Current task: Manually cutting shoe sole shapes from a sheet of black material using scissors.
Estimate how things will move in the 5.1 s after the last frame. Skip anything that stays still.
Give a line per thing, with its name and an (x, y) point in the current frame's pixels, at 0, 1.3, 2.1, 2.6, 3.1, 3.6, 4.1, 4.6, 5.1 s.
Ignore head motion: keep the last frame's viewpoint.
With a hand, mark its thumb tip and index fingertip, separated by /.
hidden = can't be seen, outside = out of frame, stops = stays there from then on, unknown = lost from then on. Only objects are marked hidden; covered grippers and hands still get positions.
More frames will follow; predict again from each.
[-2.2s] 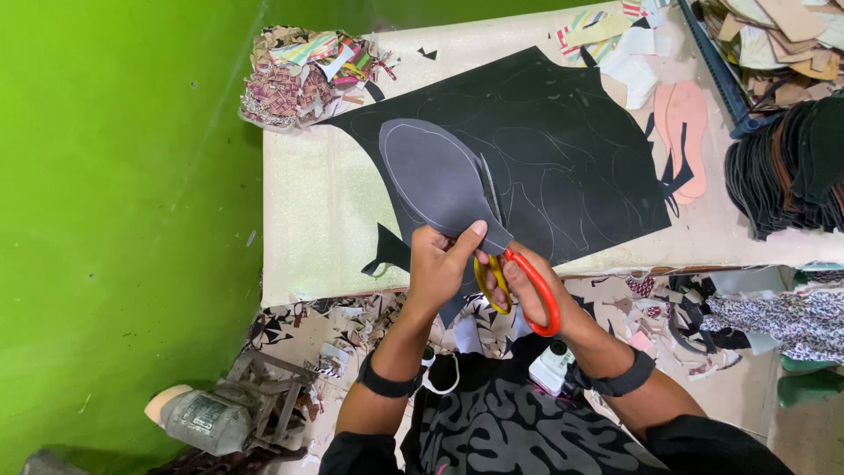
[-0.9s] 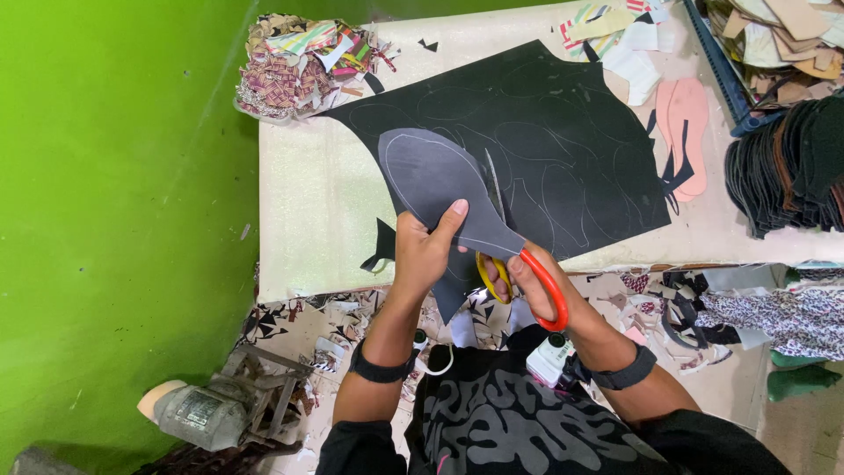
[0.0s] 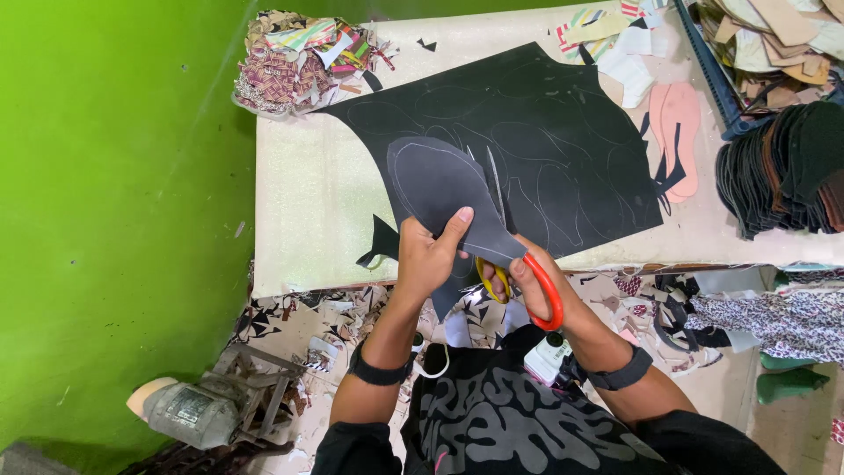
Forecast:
scissors with red and yellow handles: (508, 235) (504, 253) (504, 249) (500, 245) (501, 244) (507, 244) (521, 236) (548, 227) (611, 201)
black sole-shaped piece: (446, 197) (446, 214) (446, 216) (445, 217) (447, 218) (453, 218) (469, 213) (501, 203) (570, 182)
left hand: (468, 210)/(474, 223) (466, 215)/(464, 205) (467, 216)/(464, 213) (467, 218)/(465, 217) (469, 218)/(468, 221) (476, 220)/(474, 222) (491, 216)/(489, 217) (523, 209)/(515, 215) (593, 190)/(580, 195)
right hand: (519, 265)/(485, 261) (517, 289)/(493, 259) (516, 287)/(484, 261) (514, 279)/(483, 255) (519, 277)/(491, 272) (521, 275)/(511, 273) (539, 267)/(523, 264) (571, 254)/(542, 253) (653, 234)/(595, 228)

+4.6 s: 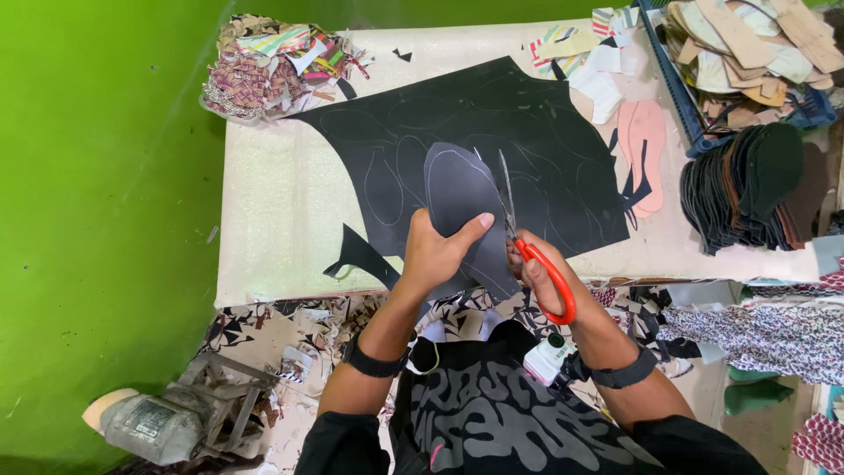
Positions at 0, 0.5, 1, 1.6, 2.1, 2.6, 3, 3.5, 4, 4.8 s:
scissors with red and yellow handles: (513, 235) (573, 210) (604, 208) (568, 200) (545, 193) (555, 188) (549, 191) (544, 197) stops
black sole-shaped piece: (466, 212) (533, 192) (566, 196) (529, 185) (501, 186) (509, 185) (505, 187) (504, 190) (503, 199) (502, 203)
left hand: (486, 218)/(480, 224) (554, 199)/(543, 204) (590, 198)/(576, 200) (552, 194)/(538, 200) (521, 195)/(504, 208) (530, 197)/(517, 205) (525, 197)/(516, 203) (518, 172)/(513, 177) (518, 178)/(514, 185) (519, 183)/(515, 190)
right hand: (533, 261)/(510, 261) (610, 242)/(561, 236) (645, 238)/(585, 229) (608, 222)/(558, 231) (577, 221)/(536, 226) (591, 214)/(537, 217) (578, 214)/(540, 223) (571, 222)/(524, 220) (573, 222)/(534, 229) (571, 219)/(527, 226)

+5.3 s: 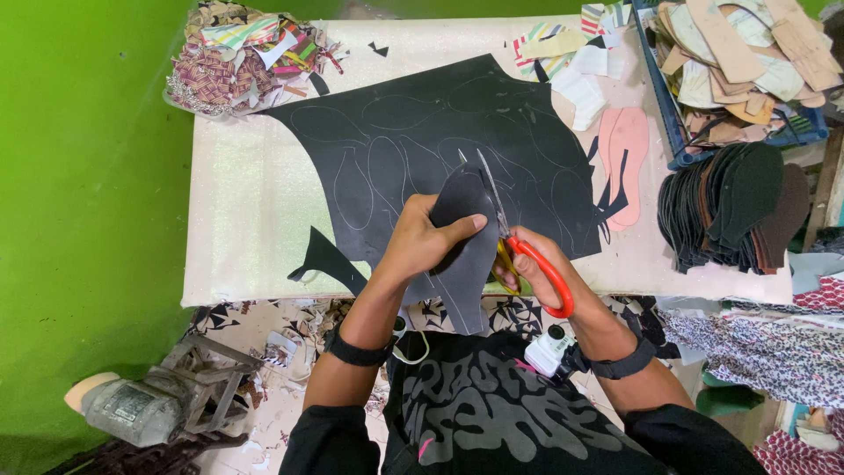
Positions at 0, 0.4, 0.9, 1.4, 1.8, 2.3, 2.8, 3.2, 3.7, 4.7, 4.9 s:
scissors with red and yellow handles: (505, 231) (505, 230) (507, 230) (508, 232) (505, 238) (516, 234) (522, 236) (523, 237) (522, 237) (528, 245) (529, 247)
black sole-shaped piece: (463, 236) (464, 238) (466, 240) (467, 235) (466, 238) (476, 244) (483, 244) (485, 246) (482, 249) (467, 269) (465, 271)
left hand: (481, 220)/(475, 224) (482, 224)/(475, 231) (483, 226)/(478, 229) (479, 203)/(483, 208) (477, 207)/(478, 211) (491, 211)/(491, 219) (498, 210)/(496, 220) (499, 214)/(495, 223) (498, 214)/(498, 221) (498, 239)/(496, 243) (496, 244)/(493, 247)
right hand: (524, 260)/(495, 258) (525, 263)/(495, 256) (518, 264)/(502, 246) (526, 263)/(490, 256) (530, 260)/(496, 261) (546, 282)/(507, 257) (552, 283)/(516, 264) (554, 283)/(515, 266) (552, 276)/(509, 261) (563, 295)/(532, 271) (560, 298)/(532, 270)

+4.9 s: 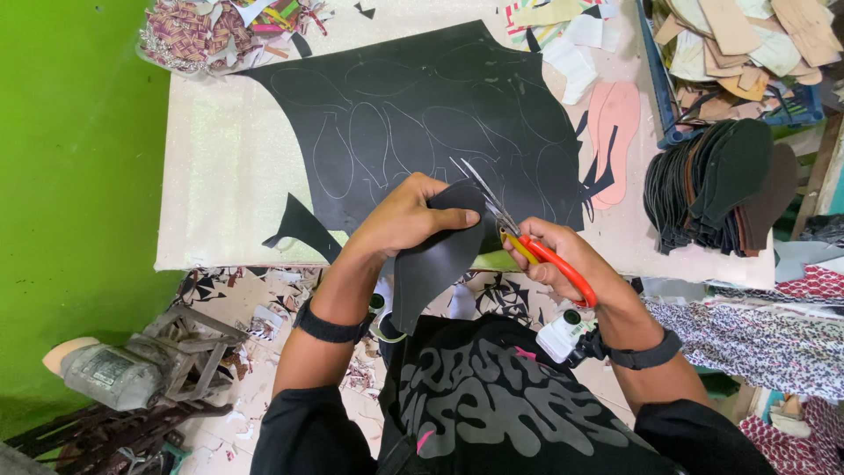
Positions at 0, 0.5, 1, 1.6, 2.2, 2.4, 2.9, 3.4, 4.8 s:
scissors with red and yellow handles: (508, 224) (514, 228) (520, 236) (551, 205) (518, 211) (524, 212) (529, 214) (530, 214) (530, 223)
black sole-shaped piece: (439, 247) (440, 254) (444, 259) (476, 185) (436, 158) (440, 164) (438, 167) (438, 170) (445, 166)
left hand: (472, 220)/(469, 223) (479, 229)/(477, 232) (485, 236)/(486, 236) (408, 161)/(440, 169) (492, 166)/(481, 157) (510, 173)/(498, 164) (515, 175)/(504, 168) (517, 181)/(506, 173) (511, 203)/(502, 203)
right hand: (535, 277)/(512, 250) (546, 278)/(516, 251) (553, 284)/(531, 264) (561, 250)/(540, 229) (504, 258)/(505, 231) (525, 261)/(502, 228) (546, 264)/(506, 233) (557, 266)/(507, 235) (555, 272)/(513, 249)

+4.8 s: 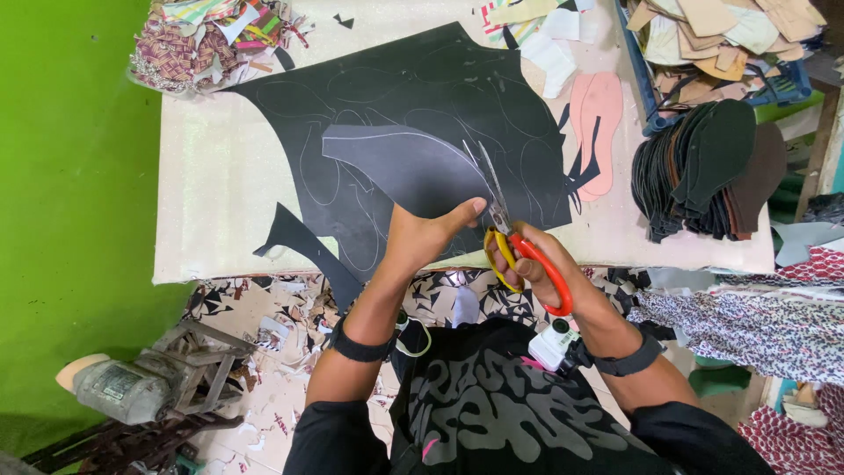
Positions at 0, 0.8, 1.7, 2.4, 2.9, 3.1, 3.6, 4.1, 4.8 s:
scissors with red and yellow handles: (502, 220) (503, 224) (499, 224) (490, 222) (490, 222) (488, 222) stops
left hand: (480, 201)/(472, 201) (481, 214)/(470, 211) (476, 224)/(469, 209) (458, 188)/(450, 182) (463, 191)/(457, 191) (463, 193)/(457, 192) (460, 189)/(454, 185) (458, 192)/(452, 187) (454, 192)/(449, 191)
right hand: (525, 266)/(492, 247) (512, 269)/(499, 251) (527, 270)/(486, 242) (502, 271)/(480, 236) (518, 265)/(479, 245) (509, 271)/(478, 247) (513, 280)/(469, 238) (512, 271)/(477, 241) (500, 279)/(476, 244)

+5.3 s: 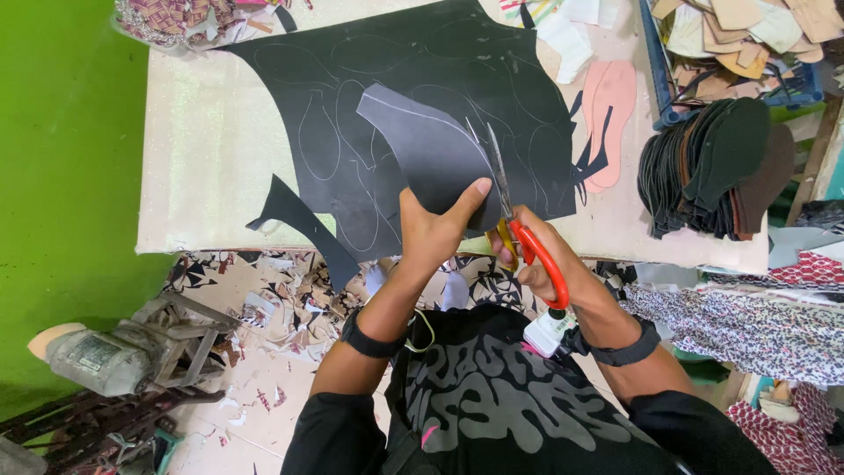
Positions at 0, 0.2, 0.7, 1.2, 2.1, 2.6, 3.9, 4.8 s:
scissors with red and yellow handles: (508, 212) (507, 212) (511, 206) (503, 200) (494, 209) (472, 188) (448, 198) (376, 227)
black sole-shaped piece: (433, 152) (439, 151) (438, 148) (434, 144) (374, 125) (292, 125) (266, 125) (249, 122)
left hand: (484, 184)/(477, 181) (487, 185)/(479, 184) (489, 183)/(481, 180) (478, 182)/(473, 182) (399, 137)/(387, 125) (304, 128)/(306, 120) (288, 143)/(293, 137) (279, 143)/(278, 131)
right hand: (531, 276)/(491, 227) (520, 287)/(484, 222) (535, 257)/(504, 227) (523, 262)/(499, 222) (490, 246)/(500, 212) (475, 211)/(494, 192) (433, 227)/(445, 205) (382, 269)/(377, 235)

